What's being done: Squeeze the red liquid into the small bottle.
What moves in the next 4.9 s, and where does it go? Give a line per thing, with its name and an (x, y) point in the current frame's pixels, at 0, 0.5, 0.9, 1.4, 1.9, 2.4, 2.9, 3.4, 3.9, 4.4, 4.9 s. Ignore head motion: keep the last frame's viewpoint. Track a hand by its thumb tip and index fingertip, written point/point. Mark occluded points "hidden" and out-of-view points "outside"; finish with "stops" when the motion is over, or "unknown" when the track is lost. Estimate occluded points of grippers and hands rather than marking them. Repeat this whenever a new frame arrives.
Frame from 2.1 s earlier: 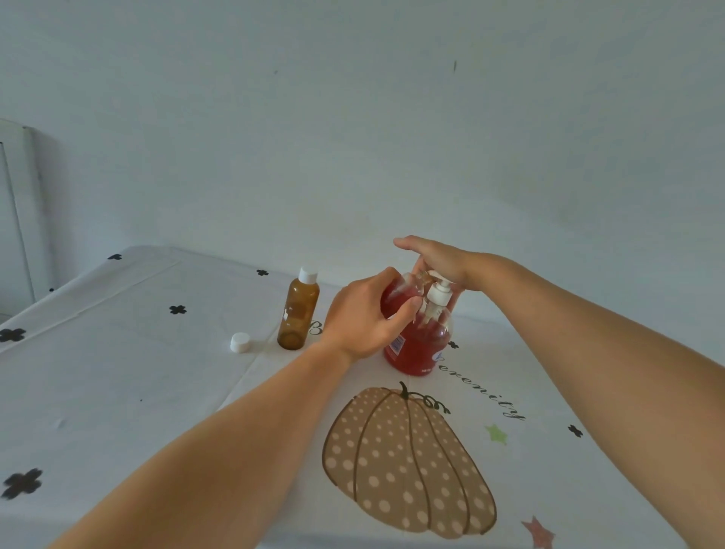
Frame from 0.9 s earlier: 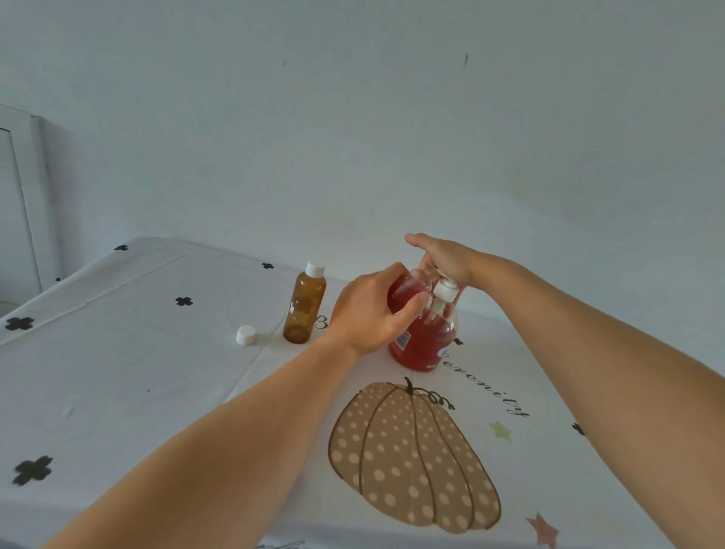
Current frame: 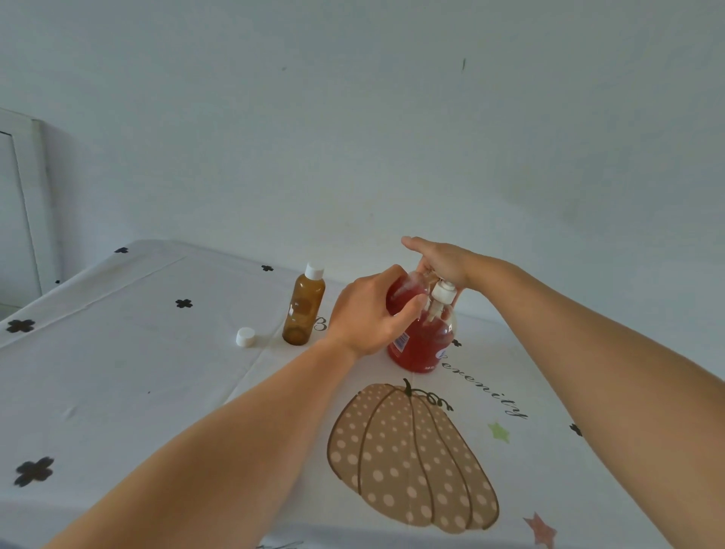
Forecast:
left hand: (422, 292)/(404, 296) (421, 293)/(403, 298) (422, 291)/(405, 296) (422, 292)/(405, 296) (424, 292)/(409, 297) (423, 292)/(410, 296) (422, 293)/(407, 297) (421, 289)/(412, 289) (421, 287)/(414, 286) (418, 288)/(415, 285) (420, 286)/(418, 277)
right hand: (399, 239)/(416, 295) (403, 239)/(417, 294) (401, 241)/(413, 296) (402, 242)/(413, 296) (407, 242)/(413, 289) (401, 242)/(416, 293) (404, 251)/(413, 291) (410, 226)/(415, 269) (440, 230)/(433, 276) (427, 246)/(433, 275) (430, 248)/(440, 270)

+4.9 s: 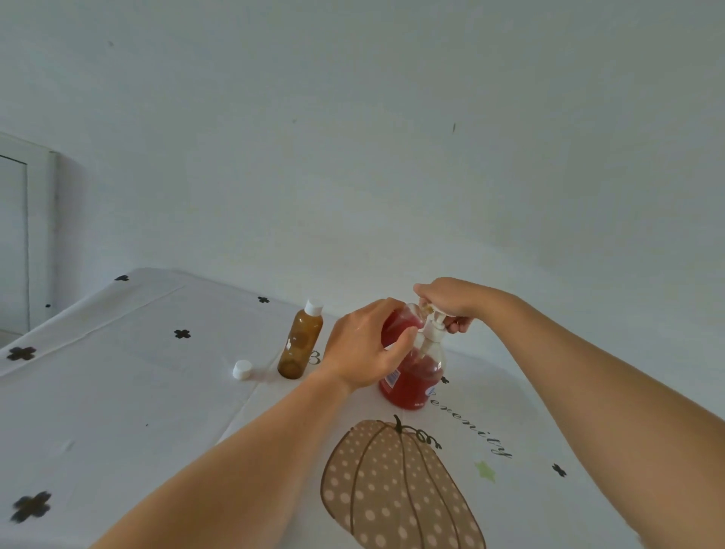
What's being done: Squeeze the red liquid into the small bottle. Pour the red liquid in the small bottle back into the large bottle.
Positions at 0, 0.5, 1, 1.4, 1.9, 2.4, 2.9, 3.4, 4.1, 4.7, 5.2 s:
small clear bottle of red liquid: (399, 328) (398, 329) (395, 331) (396, 331) (388, 292) (496, 296) (512, 331) (448, 346) (436, 350) stops
large pump bottle of red liquid: (413, 372) (413, 372) (413, 372) (413, 372) (413, 372) (413, 372) (424, 374) (391, 362) (397, 365) stops
left hand: (412, 326)/(411, 316) (412, 328)/(406, 320) (409, 329)/(403, 325) (410, 329)/(406, 325) (401, 288)/(395, 284) (520, 288)/(515, 281) (480, 337)/(467, 326) (422, 298)/(405, 310) (432, 295)/(410, 318) (432, 288)/(413, 319) (428, 296)/(410, 319)
right hand: (422, 289)/(431, 310) (421, 302)/(427, 324) (422, 308)/(426, 329) (420, 310)/(424, 332) (495, 309)/(477, 311) (461, 328)/(497, 298) (494, 325)/(496, 333) (435, 347)/(444, 344) (421, 343)/(424, 341) (430, 341)/(438, 330) (426, 342)/(434, 331)

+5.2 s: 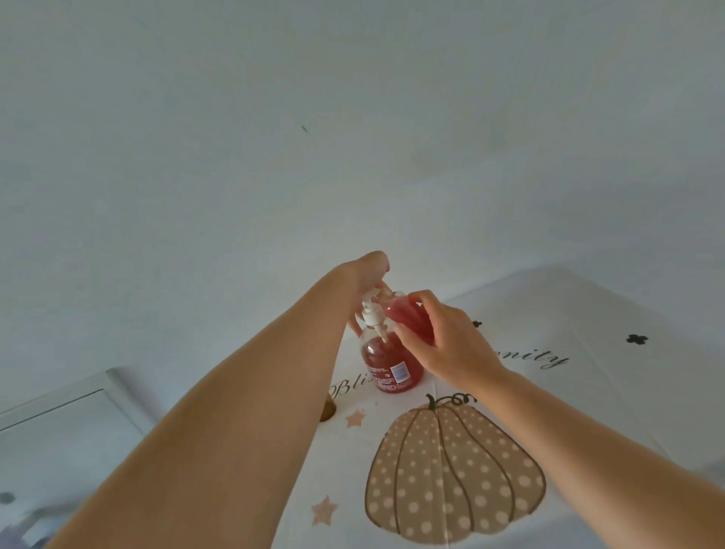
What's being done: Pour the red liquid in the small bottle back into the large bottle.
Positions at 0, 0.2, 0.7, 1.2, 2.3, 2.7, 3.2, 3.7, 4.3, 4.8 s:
left hand: (385, 277)/(391, 303) (385, 275)/(391, 303) (392, 275)/(392, 305) (399, 282)/(396, 318) (392, 281)/(394, 317) (393, 286)/(393, 321) (392, 283)/(401, 308) (390, 275)/(396, 298) stops

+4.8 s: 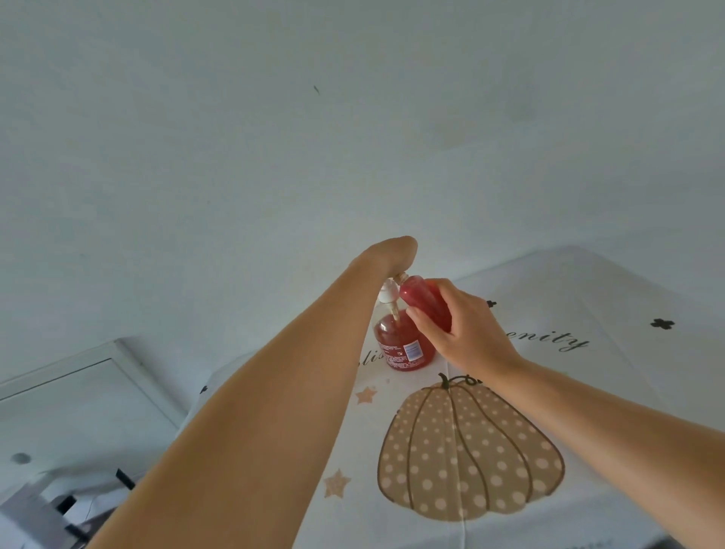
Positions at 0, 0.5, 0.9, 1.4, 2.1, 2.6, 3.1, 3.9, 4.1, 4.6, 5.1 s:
small clear bottle of red liquid: (426, 303) (427, 307) (427, 307) (426, 306) (427, 305) (430, 299) (437, 300) (409, 343) (409, 347) stops
white screw cap: hidden hidden hidden hidden hidden hidden (294, 415) (334, 362) (365, 330) (374, 323) (372, 333)
left hand: (401, 259)/(408, 275) (402, 263)/(408, 278) (397, 271)/(405, 285) (397, 273)/(404, 284) (401, 261)/(407, 281) (392, 249)/(406, 279) (340, 222)/(348, 239) (347, 361)/(342, 350) (379, 324)/(369, 319) (378, 326)/(366, 321) (359, 330)/(365, 326)
right hand: (411, 307)/(419, 291) (412, 309)/(419, 291) (413, 310)/(420, 293) (412, 309)/(419, 291) (412, 307)/(419, 290) (415, 303)/(422, 289) (420, 306)/(431, 294) (391, 355)/(396, 330) (394, 356)/(398, 328) (395, 352)/(400, 325) (392, 363)/(391, 330)

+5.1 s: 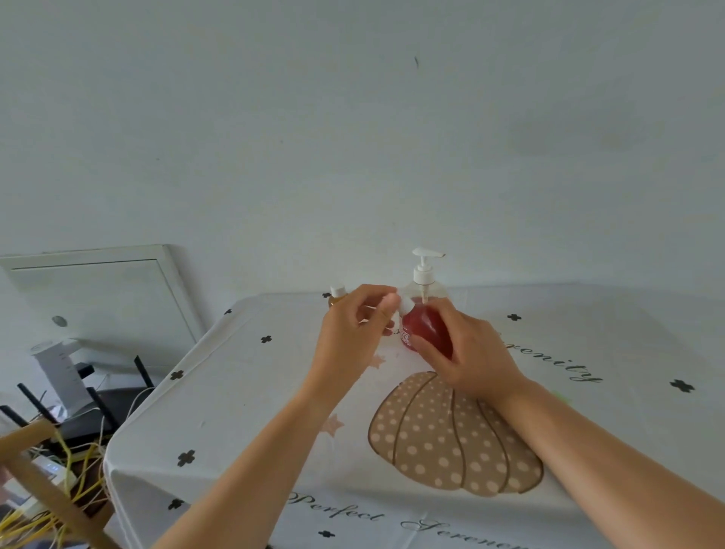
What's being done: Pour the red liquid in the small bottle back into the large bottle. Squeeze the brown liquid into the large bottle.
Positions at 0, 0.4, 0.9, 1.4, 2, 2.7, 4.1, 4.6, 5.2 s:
small clear bottle of red liquid: (429, 328) (424, 343) (301, 307) stops
small amber bottle: (336, 300) (336, 300) (336, 300) (336, 300) (421, 329) (389, 343) (386, 267) (374, 250) (381, 259)
white screw cap: (403, 304) (395, 326) (291, 278) stops
white screw cap: (338, 291) (338, 291) (338, 291) (338, 291) (389, 312) (356, 324) (305, 347) hidden hidden
left hand: (390, 298)/(396, 297) (395, 326)/(398, 327) (291, 277)/(296, 278) (340, 266)/(342, 260) (386, 307)/(396, 314) (366, 311)/(364, 335) (357, 226)/(364, 252) (413, 242)/(411, 283) (415, 247)/(399, 282)
right hand: (412, 336)/(418, 308) (412, 346)/(409, 340) (420, 335)/(421, 330) (425, 334)/(427, 334) (405, 338)/(409, 315) (398, 351)/(406, 319) (432, 314)/(432, 296) (418, 296)/(429, 274) (427, 303)/(434, 282)

